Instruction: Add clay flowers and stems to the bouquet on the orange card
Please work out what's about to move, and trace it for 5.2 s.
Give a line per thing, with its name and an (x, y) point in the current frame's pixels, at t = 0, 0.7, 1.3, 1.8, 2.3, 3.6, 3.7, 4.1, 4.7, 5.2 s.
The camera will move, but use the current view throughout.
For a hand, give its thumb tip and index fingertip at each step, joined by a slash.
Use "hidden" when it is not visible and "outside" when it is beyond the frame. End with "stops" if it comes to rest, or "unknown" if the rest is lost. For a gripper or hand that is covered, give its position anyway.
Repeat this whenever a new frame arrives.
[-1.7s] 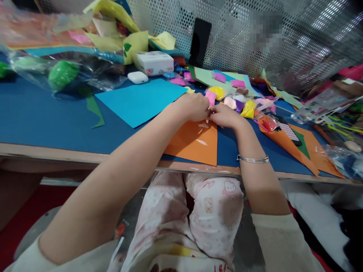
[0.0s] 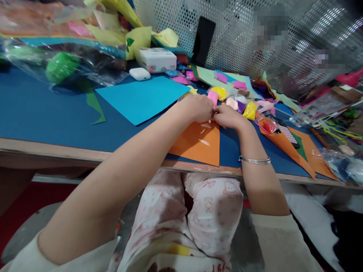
small teal clay piece: hidden hidden hidden hidden hidden (199, 126) (200, 126) (200, 123) (204, 116) (203, 132)

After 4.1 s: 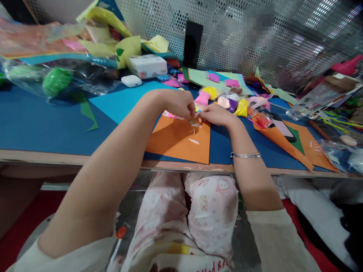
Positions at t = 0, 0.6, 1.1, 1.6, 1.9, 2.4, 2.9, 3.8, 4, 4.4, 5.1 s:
small teal clay piece: (192, 123) (195, 116) (195, 132) (195, 132) (199, 133) (199, 133) (200, 133) (201, 134) (199, 133) (198, 132) (203, 129)
left hand: (189, 118)/(190, 120) (192, 117)/(193, 115) (194, 134)/(178, 130) (195, 135)/(179, 129) (199, 136)/(182, 129) (200, 136)/(182, 128) (200, 136)/(184, 127) (200, 135)/(185, 129) (200, 135)/(183, 126) (197, 132)/(183, 127) (201, 132)/(187, 130)
right hand: (201, 115)/(205, 121) (200, 117)/(201, 118) (197, 119)/(202, 121) (194, 119)/(205, 120) (194, 119)/(204, 120) (195, 119)/(205, 120) (196, 119)/(204, 121) (197, 118)/(205, 120) (197, 118)/(205, 120) (197, 118)/(205, 120) (200, 118)/(204, 122)

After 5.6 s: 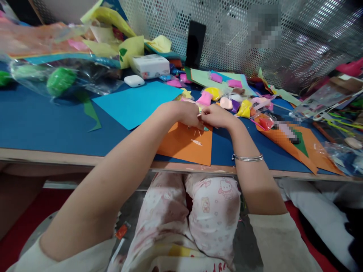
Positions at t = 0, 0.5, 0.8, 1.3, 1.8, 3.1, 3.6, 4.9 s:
left hand: (204, 131)/(189, 129) (205, 131)/(192, 126) (205, 131)/(192, 125) (206, 130)/(193, 124) (206, 131)/(193, 125) (206, 129)/(190, 125) (207, 129)/(190, 124) (203, 130)/(193, 122)

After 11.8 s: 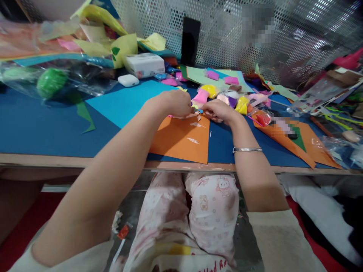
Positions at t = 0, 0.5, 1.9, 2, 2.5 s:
left hand: (192, 111)/(182, 116) (192, 110)/(194, 106) (197, 102)/(200, 101) (197, 103)/(200, 101) (201, 104)/(198, 101)
right hand: (202, 109)/(209, 112) (203, 109)/(211, 109) (201, 93)/(203, 109) (201, 96)/(206, 109) (203, 102)/(209, 108)

